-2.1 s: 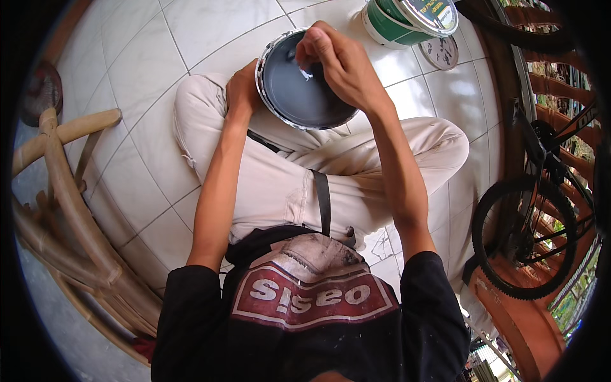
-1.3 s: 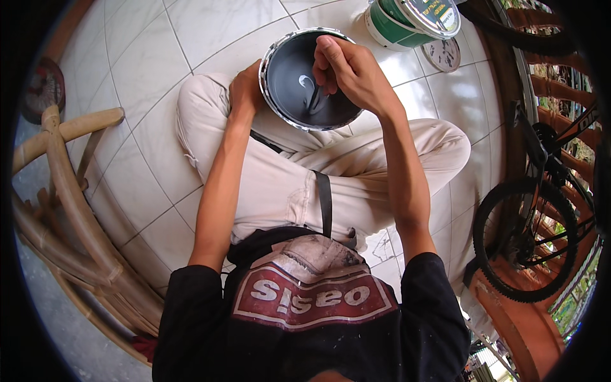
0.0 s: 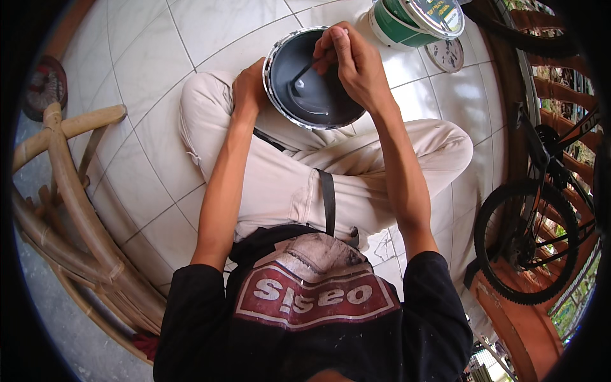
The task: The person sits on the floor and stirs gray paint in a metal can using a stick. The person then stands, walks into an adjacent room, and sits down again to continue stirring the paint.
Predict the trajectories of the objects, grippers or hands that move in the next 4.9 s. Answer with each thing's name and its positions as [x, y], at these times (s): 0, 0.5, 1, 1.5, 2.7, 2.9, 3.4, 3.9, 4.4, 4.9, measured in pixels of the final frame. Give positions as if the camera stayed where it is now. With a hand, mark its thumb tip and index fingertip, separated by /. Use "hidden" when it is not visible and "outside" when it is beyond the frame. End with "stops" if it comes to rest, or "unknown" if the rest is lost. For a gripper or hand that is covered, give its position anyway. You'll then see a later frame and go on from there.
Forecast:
open can of gray paint: [316, 77] [315, 79] [315, 79] [314, 78] [312, 78] [313, 80] [314, 80] [316, 80] [330, 81] [330, 81]
thin stirring stick: [306, 69] [322, 92] [333, 62] [321, 58] [308, 74] [309, 72] [311, 66] [332, 84] [345, 99] [346, 101]
right hand: [330, 31]/[325, 47] [326, 39]/[325, 58] [334, 30]/[336, 44] [331, 31]/[332, 46] [318, 38]/[316, 55] [319, 43]/[327, 49] [330, 27]/[325, 48] [340, 44]/[339, 56] [377, 74]/[365, 88] [378, 77]/[363, 88]

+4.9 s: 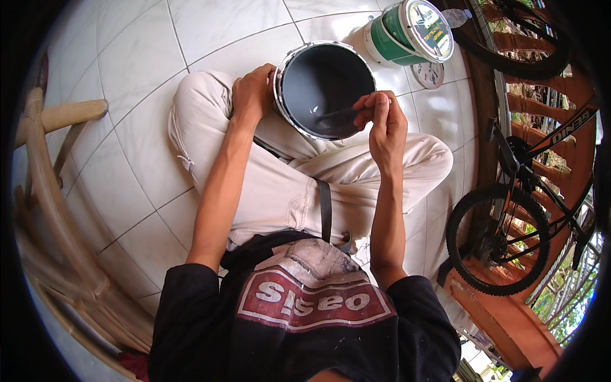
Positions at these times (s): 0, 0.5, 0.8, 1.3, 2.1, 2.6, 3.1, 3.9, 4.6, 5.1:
open can of gray paint: [325, 91] [325, 90] [324, 90] [331, 100] [356, 125] [361, 129] [362, 132] [362, 129] [358, 126] [358, 125]
thin stirring stick: [347, 113] [353, 116] [358, 117] [356, 129] [363, 153] [366, 152] [370, 146] [374, 142] [386, 121] [365, 150]
left hand: [275, 72]/[276, 73] [272, 60]/[285, 57] [302, 58]/[294, 54] [331, 62]/[301, 63] [327, 103]/[350, 80] [335, 112]/[358, 83] [338, 117]/[358, 89] [335, 115]/[362, 83] [330, 112]/[357, 81] [330, 109]/[356, 78]
right hand: [381, 94]/[364, 102] [392, 105]/[373, 109] [385, 110]/[372, 110] [371, 144]/[369, 135] [386, 155]/[386, 156] [376, 161]/[378, 161] [378, 158]/[381, 161] [379, 154]/[386, 158] [389, 134]/[392, 139] [375, 160]/[378, 166]

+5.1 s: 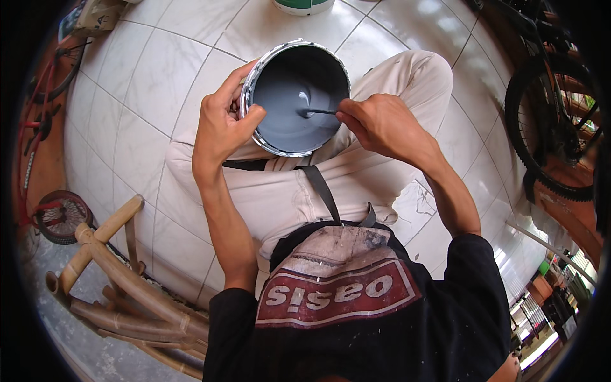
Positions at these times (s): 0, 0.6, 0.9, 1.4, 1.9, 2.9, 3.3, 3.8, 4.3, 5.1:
thin stirring stick: [327, 112] [341, 91] [337, 115] [332, 116] [324, 95] [331, 119] [338, 102] [335, 109] [339, 102] [335, 108]
right hand: [343, 115]/[354, 118] [359, 108]/[361, 110] [359, 115]/[360, 116] [355, 115]/[358, 119] [354, 111]/[355, 116] [349, 122]/[353, 123] [356, 110]/[360, 114] [350, 114]/[355, 114] [353, 112]/[357, 113] [355, 111]/[359, 113]

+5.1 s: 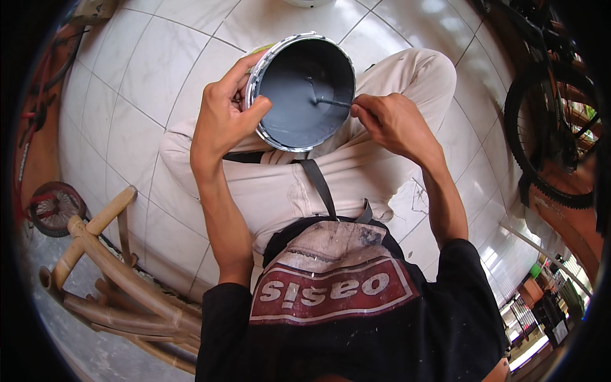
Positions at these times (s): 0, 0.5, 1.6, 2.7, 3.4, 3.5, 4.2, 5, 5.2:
thin stirring stick: [337, 103] [343, 86] [350, 76] [326, 88] [325, 104] [322, 92] [324, 94] [316, 101] [326, 94]
left hand: [260, 99]/[269, 53] [251, 89]/[261, 53] [254, 82]/[259, 45] [255, 91]/[258, 55] [254, 102]/[260, 59] [255, 101]/[260, 58] [255, 98]/[261, 54] [249, 99]/[258, 57] [248, 99]/[259, 57]
right hand: [357, 106]/[360, 109] [412, 95]/[415, 100] [434, 92]/[434, 95] [344, 96]/[350, 94] [354, 107]/[354, 107] [357, 102]/[358, 103] [344, 105]/[348, 107] [342, 103]/[345, 103] [341, 112]/[346, 115]

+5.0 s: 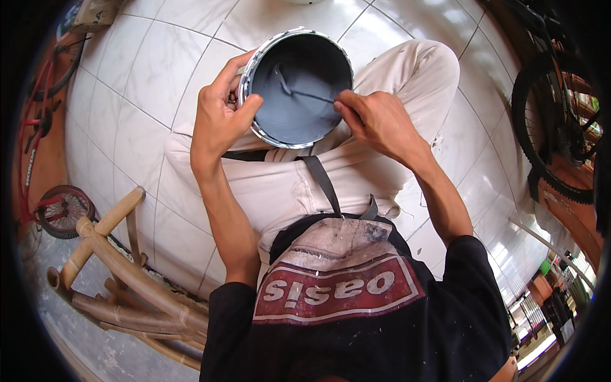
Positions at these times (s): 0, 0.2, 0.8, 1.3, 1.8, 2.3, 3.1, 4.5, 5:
thin stirring stick: [316, 97] [326, 90] [334, 90] [343, 91] [340, 93] [328, 106] [320, 88] [321, 97] [310, 98]
right hand: [342, 99]/[345, 99] [342, 108]/[348, 110] [352, 107]/[359, 110] [362, 107]/[368, 109] [360, 105]/[368, 109] [353, 101]/[363, 105] [356, 99]/[357, 101] [350, 100]/[352, 100] [347, 99]/[350, 100]

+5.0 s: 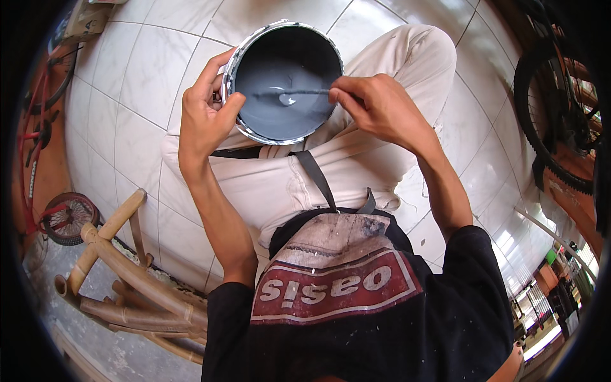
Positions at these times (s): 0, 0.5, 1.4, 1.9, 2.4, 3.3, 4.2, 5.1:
thin stirring stick: [301, 92] [305, 91] [301, 108] [320, 76] [320, 83] [286, 105] [297, 98] [297, 108]
left hand: [235, 94]/[239, 53] [236, 93]/[242, 51] [235, 95]/[240, 53] [229, 94]/[233, 53] [227, 96]/[230, 54] [225, 95]/[229, 53] [219, 98]/[220, 57] [226, 99]/[228, 56]
right hand: [339, 90]/[343, 91] [335, 94]/[341, 97] [325, 109]/[329, 114] [378, 83]/[377, 100] [339, 98]/[345, 99] [307, 106]/[312, 114] [332, 101]/[335, 112] [325, 103]/[333, 105]

